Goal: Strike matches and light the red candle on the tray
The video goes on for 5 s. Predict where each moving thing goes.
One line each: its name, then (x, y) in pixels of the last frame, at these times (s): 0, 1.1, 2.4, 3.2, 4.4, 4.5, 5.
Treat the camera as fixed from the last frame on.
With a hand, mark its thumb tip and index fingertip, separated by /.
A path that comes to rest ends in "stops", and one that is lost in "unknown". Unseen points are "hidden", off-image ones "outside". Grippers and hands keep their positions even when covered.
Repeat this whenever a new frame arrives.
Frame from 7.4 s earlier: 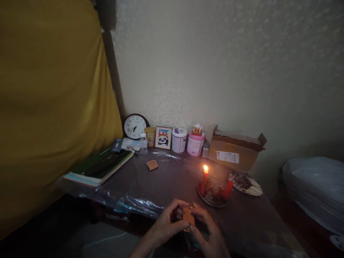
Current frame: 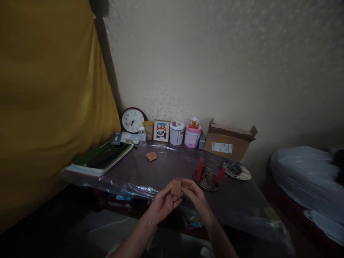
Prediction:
small brown matchbox: (176, 188) (180, 203) (180, 203) (178, 203) (177, 194) (177, 193) (183, 187)
left hand: (172, 185)/(178, 180) (180, 196)/(186, 193) (180, 196)/(183, 190) (180, 195)/(182, 186) (176, 188)/(177, 180) (176, 188)/(176, 181) (180, 190)/(181, 179)
right hand: (184, 187)/(181, 182) (189, 192)/(188, 195) (190, 195)/(187, 198) (187, 195)/(186, 197) (180, 200)/(182, 185) (181, 200)/(182, 185) (188, 193)/(189, 183)

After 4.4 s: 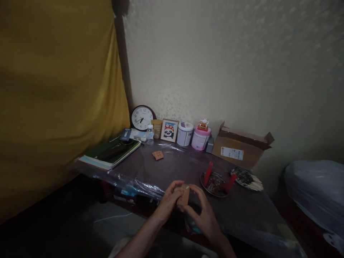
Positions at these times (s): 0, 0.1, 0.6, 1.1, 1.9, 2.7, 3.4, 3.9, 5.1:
small brown matchbox: (184, 197) (184, 196) (191, 191) (190, 193) (189, 188) (190, 190) (191, 190) (189, 194) (190, 199)
wooden matchstick: hidden hidden hidden hidden (205, 187) (196, 189) (197, 190) (196, 193) (210, 191)
left hand: (183, 191)/(184, 183) (183, 191)/(184, 184) (188, 194)/(188, 183) (190, 201)/(191, 187) (186, 193)/(188, 185) (188, 194)/(188, 188) (188, 194)/(188, 189) (186, 197)/(187, 193) (187, 201)/(186, 196)
right hand: (187, 204)/(189, 188) (187, 204)/(189, 188) (195, 198)/(197, 188) (194, 199)/(196, 189) (212, 190)/(208, 185) (201, 193)/(198, 191) (201, 194)/(198, 191) (200, 198)/(196, 194) (215, 196)/(211, 193)

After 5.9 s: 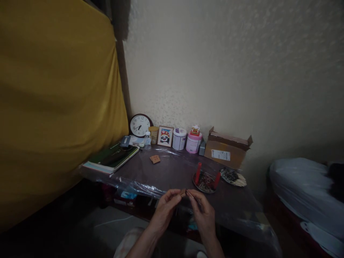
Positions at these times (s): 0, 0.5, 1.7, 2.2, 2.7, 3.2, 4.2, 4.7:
small brown matchbox: (182, 193) (182, 192) (180, 193) (173, 190) (167, 193) (176, 175) stops
wooden matchstick: (188, 192) (188, 192) (197, 186) (201, 184) (204, 181) (206, 172) (207, 164) (206, 164)
left hand: (180, 196)/(180, 192) (179, 196)/(180, 191) (177, 194)/(177, 191) (169, 191)/(169, 188) (165, 191)/(166, 189) (175, 175)/(175, 173) (173, 174)/(174, 174) (172, 175)/(173, 174)
right hand: (190, 197)/(188, 193) (192, 197)/(189, 195) (202, 189)/(200, 189) (206, 187)/(203, 187) (210, 184)/(207, 184) (213, 174)/(210, 174) (212, 166)/(211, 166) (209, 169)/(211, 168)

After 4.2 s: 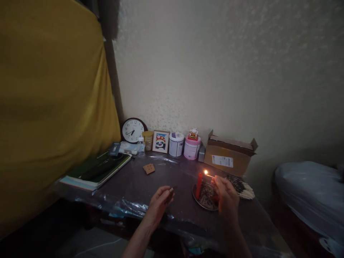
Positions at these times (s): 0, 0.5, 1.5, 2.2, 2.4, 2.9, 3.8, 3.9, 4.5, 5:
small brown matchbox: (170, 191) (171, 191) (173, 191) (173, 192) (173, 192) (173, 192) (173, 192) (173, 192) (165, 188) (161, 187)
wooden matchstick: (210, 176) (209, 176) (208, 173) (206, 174) (205, 175) (205, 175) (206, 175) (206, 174) (197, 187) (191, 201)
left hand: (168, 190)/(170, 189) (167, 192)/(169, 190) (168, 193)/(169, 190) (168, 194)/(169, 191) (168, 194)/(169, 191) (168, 194)/(169, 191) (168, 194)/(169, 191) (168, 194)/(169, 191) (160, 189)/(162, 188) (156, 189)/(158, 187)
right hand: (216, 179)/(215, 178) (213, 182)/(214, 181) (213, 178)/(212, 178) (211, 179)/(210, 179) (211, 179)/(209, 179) (210, 178)/(209, 179) (210, 178)/(209, 179) (211, 178)/(210, 179) (207, 189)/(207, 197) (197, 202)/(198, 209)

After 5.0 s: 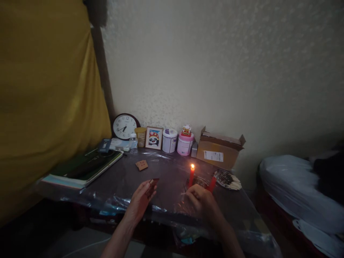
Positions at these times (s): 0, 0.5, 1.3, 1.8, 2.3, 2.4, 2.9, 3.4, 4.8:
small brown matchbox: (154, 181) (155, 183) (154, 185) (159, 185) (162, 185) (162, 185) (162, 185) (173, 203) (172, 207)
wooden matchstick: (183, 193) (185, 193) (201, 191) (243, 191) (238, 184) (237, 183) hidden hidden hidden
left hand: (149, 183)/(151, 182) (150, 185)/(152, 182) (150, 186)/(153, 183) (154, 186)/(156, 183) (158, 186)/(160, 183) (158, 186)/(160, 183) (158, 186)/(159, 184) (170, 207)/(171, 200) (172, 213)/(171, 202)
right hand: (189, 193)/(189, 199) (190, 193)/(190, 197) (206, 193)/(207, 194) (248, 194)/(245, 194) (243, 183)/(241, 184) (242, 182)/(239, 183) (248, 179)/(246, 177) (178, 211)/(176, 207) (174, 215)/(173, 207)

